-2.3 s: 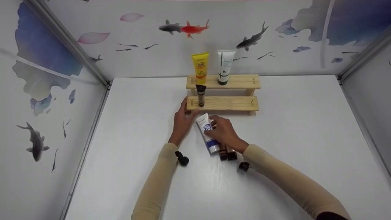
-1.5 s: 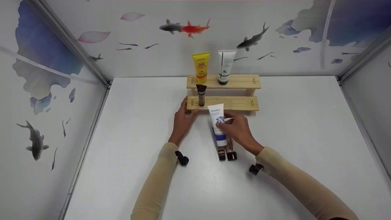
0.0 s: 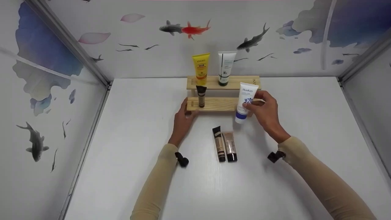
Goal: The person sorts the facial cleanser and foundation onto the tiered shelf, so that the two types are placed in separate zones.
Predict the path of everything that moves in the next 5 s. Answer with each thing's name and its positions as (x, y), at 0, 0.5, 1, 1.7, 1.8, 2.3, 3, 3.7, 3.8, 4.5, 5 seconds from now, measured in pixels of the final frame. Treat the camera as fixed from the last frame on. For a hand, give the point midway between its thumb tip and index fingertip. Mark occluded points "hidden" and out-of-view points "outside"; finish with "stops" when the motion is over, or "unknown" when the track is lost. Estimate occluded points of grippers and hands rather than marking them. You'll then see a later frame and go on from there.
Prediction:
white and blue facial cleanser tube: (245, 103) (251, 93) (254, 81) (254, 66) (253, 65) (249, 67) stops
right hand: (249, 99) (256, 89) (259, 78) (258, 64) (258, 63) (253, 65) (251, 67) (258, 77) (257, 80) (243, 100) (238, 113)

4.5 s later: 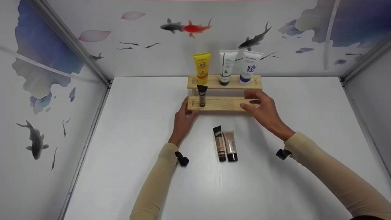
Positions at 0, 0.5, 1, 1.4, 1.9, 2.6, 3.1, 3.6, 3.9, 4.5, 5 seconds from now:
wide pinkish beige foundation tube: (230, 146) (230, 146) (230, 146) (230, 146) (230, 146) (230, 145) (232, 142) (234, 138) (235, 135) (239, 125) (243, 114)
right hand: (244, 100) (239, 113) (235, 125) (234, 131) (233, 133) (231, 137) (234, 135) (236, 131) (238, 129) (243, 119) (247, 108)

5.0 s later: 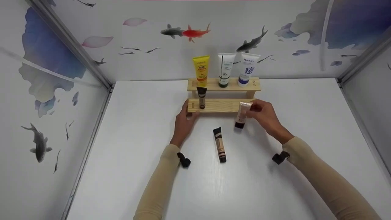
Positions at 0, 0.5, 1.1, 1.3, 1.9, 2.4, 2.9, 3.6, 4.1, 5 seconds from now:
wide pinkish beige foundation tube: (242, 115) (238, 104) (227, 98) (224, 97) (221, 98) stops
right hand: (246, 109) (241, 100) (231, 96) (228, 94) (223, 96) (224, 96) (228, 98) (232, 112) (231, 123) (225, 137)

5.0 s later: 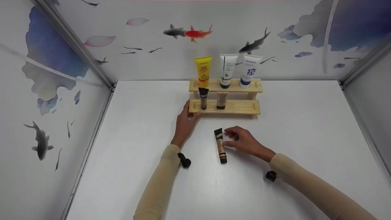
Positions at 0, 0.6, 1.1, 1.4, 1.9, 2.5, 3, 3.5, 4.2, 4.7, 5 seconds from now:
slim black and tan foundation tube: (221, 145) (221, 145) (221, 146) (221, 146) (221, 144) (230, 137) (238, 131) (246, 124) (257, 107) (254, 98) (250, 97)
right hand: (226, 138) (222, 137) (222, 138) (221, 139) (222, 136) (231, 131) (240, 125) (249, 120) (259, 104) (257, 97) (253, 97)

